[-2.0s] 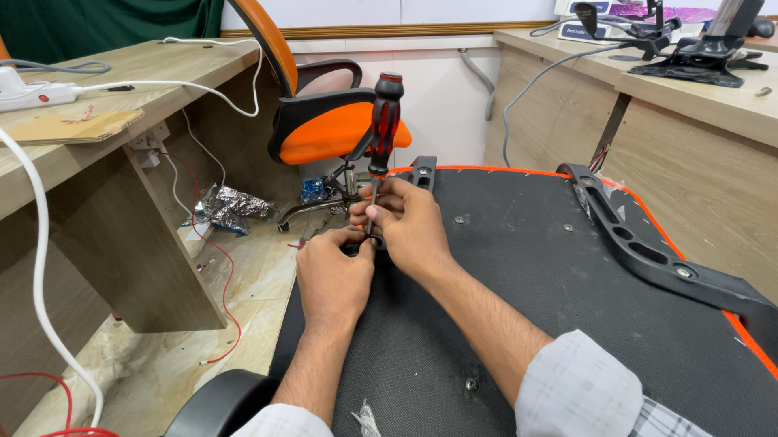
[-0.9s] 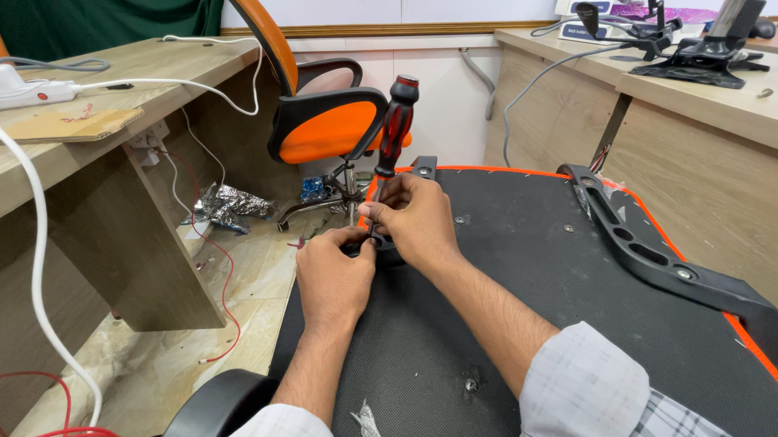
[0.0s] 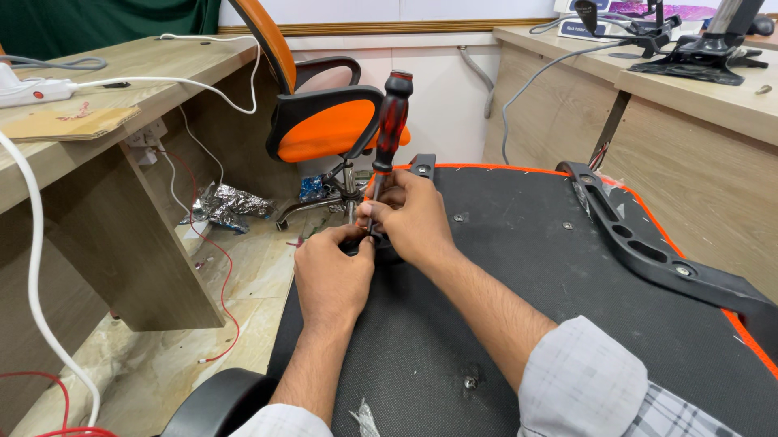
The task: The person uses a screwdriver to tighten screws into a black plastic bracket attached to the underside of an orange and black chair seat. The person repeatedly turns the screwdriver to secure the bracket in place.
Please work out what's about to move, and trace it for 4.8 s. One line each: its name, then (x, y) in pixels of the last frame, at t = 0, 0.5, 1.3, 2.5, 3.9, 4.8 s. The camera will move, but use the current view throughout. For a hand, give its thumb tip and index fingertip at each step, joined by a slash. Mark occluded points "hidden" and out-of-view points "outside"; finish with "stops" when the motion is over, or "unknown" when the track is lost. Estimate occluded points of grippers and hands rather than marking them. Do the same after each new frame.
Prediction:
red and black screwdriver: (387, 146) (388, 147) (473, 187) (469, 201) (469, 206) (489, 197)
left hand: (367, 238)/(361, 228) (368, 240)/(362, 231) (366, 237)/(360, 237) (381, 238)/(366, 240) (382, 241)/(370, 242) (364, 226)/(359, 231)
right hand: (370, 206)/(373, 195) (367, 214)/(372, 205) (419, 219)/(423, 218) (416, 223)/(418, 221) (418, 225)/(420, 222) (433, 214)/(434, 214)

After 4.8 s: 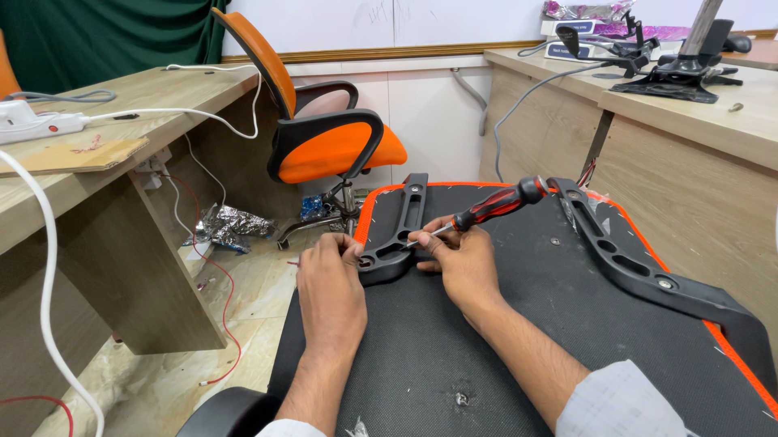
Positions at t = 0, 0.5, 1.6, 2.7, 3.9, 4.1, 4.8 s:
red and black screwdriver: (474, 215) (474, 217) (477, 211) (410, 192) (373, 196) (370, 200) (445, 199)
left hand: (356, 245)/(352, 250) (378, 255)/(370, 255) (371, 252)/(359, 256) (317, 253)/(332, 239) (343, 267)/(356, 240) (342, 266)/(354, 243) (346, 267)/(324, 207)
right hand: (422, 232)/(423, 232) (422, 234)/(422, 234) (433, 233)/(428, 232) (384, 238)/(385, 239) (365, 244)/(368, 235) (368, 246)/(370, 232) (401, 214)/(394, 227)

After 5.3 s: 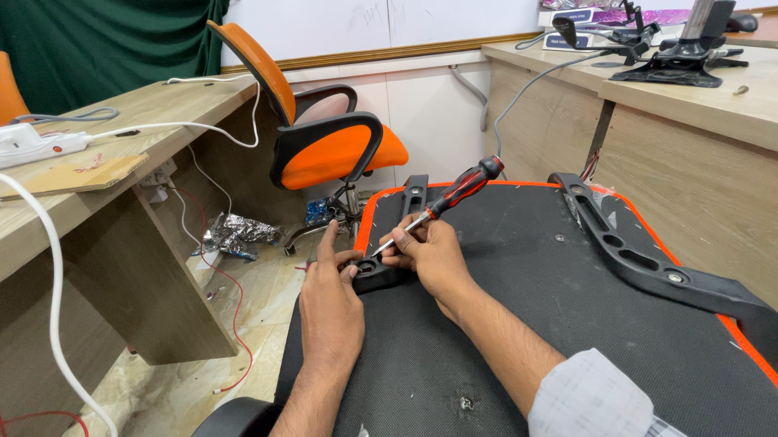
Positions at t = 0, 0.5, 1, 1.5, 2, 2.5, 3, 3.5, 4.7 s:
red and black screwdriver: (442, 204) (443, 205) (445, 205) (446, 207) (430, 199) (396, 187) (372, 182) (368, 180) (365, 186)
left hand: (350, 271)/(332, 225) (355, 273)/(348, 229) (357, 269)/(341, 224) (351, 267)/(353, 265) (362, 266)/(360, 263) stops
right hand: (397, 228)/(396, 237) (396, 229)/(395, 237) (396, 230)/(394, 238) (397, 233)/(396, 232) (392, 235)/(390, 232) (377, 233)/(378, 227) (364, 237)/(367, 215) (366, 228)/(359, 225) (357, 226)/(342, 220)

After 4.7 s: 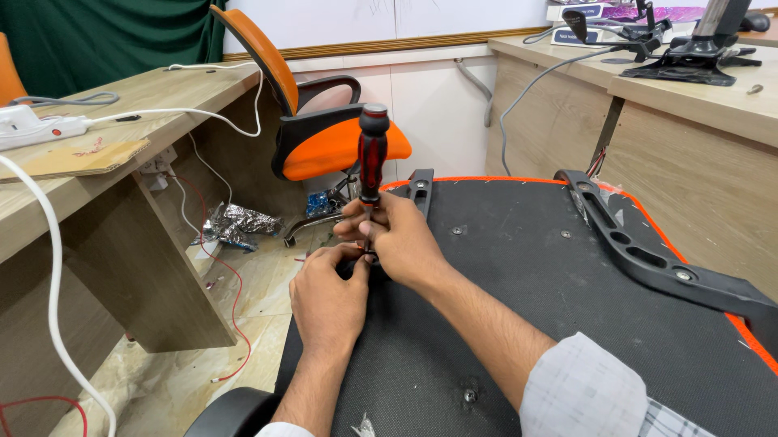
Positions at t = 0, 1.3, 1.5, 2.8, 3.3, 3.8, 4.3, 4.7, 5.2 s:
red and black screwdriver: (371, 177) (414, 227) (418, 230) (400, 254) (404, 253) (414, 244) (417, 225) (407, 244) (408, 248)
left hand: (365, 257)/(359, 253) (361, 259)/(355, 248) (349, 261)/(340, 240) (334, 265)/(331, 248) (334, 265)/(331, 250) (334, 264)/(333, 248) (334, 265)/(333, 249) (334, 266)/(332, 250) (346, 264)/(337, 235)
right hand: (362, 219)/(346, 212) (432, 233)/(446, 250) (429, 237)/(449, 248) (415, 262)/(435, 256) (414, 258)/(435, 254) (427, 254)/(446, 246) (432, 242)/(453, 239) (425, 257)/(443, 249) (426, 256)/(447, 258)

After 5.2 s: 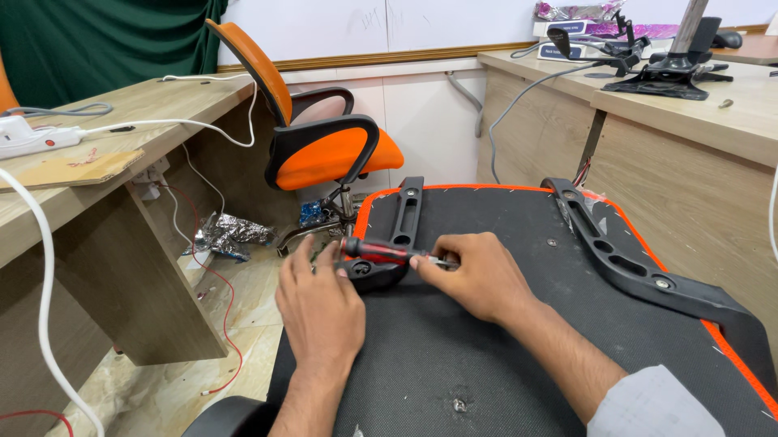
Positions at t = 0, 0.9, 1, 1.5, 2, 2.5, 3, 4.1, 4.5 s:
red and black screwdriver: (400, 255) (467, 205) stops
left hand: (340, 271)/(331, 243) (361, 275)/(359, 264) (361, 273)/(359, 263) (362, 262)/(357, 262) (350, 269)/(349, 260) (367, 262)/(363, 260) (368, 260)/(362, 227) (347, 268)/(366, 260) (349, 260)/(360, 254)
right hand: (417, 263)/(438, 265) (471, 232)/(462, 242) (470, 233)/(462, 241) (470, 233)/(461, 240) (473, 231)/(460, 239) (469, 234)/(460, 240) stops

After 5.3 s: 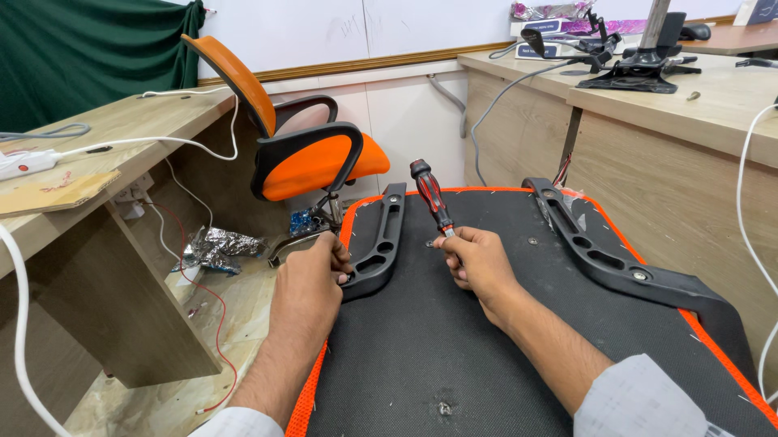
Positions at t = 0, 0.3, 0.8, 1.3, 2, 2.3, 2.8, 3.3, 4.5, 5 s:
red and black screwdriver: (440, 214) (440, 214) (447, 210) (449, 208) (481, 211) (451, 203) (381, 199) (359, 194) (333, 192) (339, 190)
left hand: (324, 274)/(340, 259) (330, 272)/(340, 258) (340, 272)/(339, 263) (334, 266)/(330, 256) (349, 279)/(347, 274) (350, 276)/(331, 263) (339, 279)/(338, 279) stops
right hand: (444, 243)/(435, 249) (443, 243)/(436, 250) (468, 232)/(441, 241) (470, 243)/(443, 238) (473, 232)/(456, 223) (430, 219)/(421, 232) (364, 237)/(360, 232) (349, 240)/(347, 236) (322, 245)/(342, 237) (335, 242)/(338, 236)

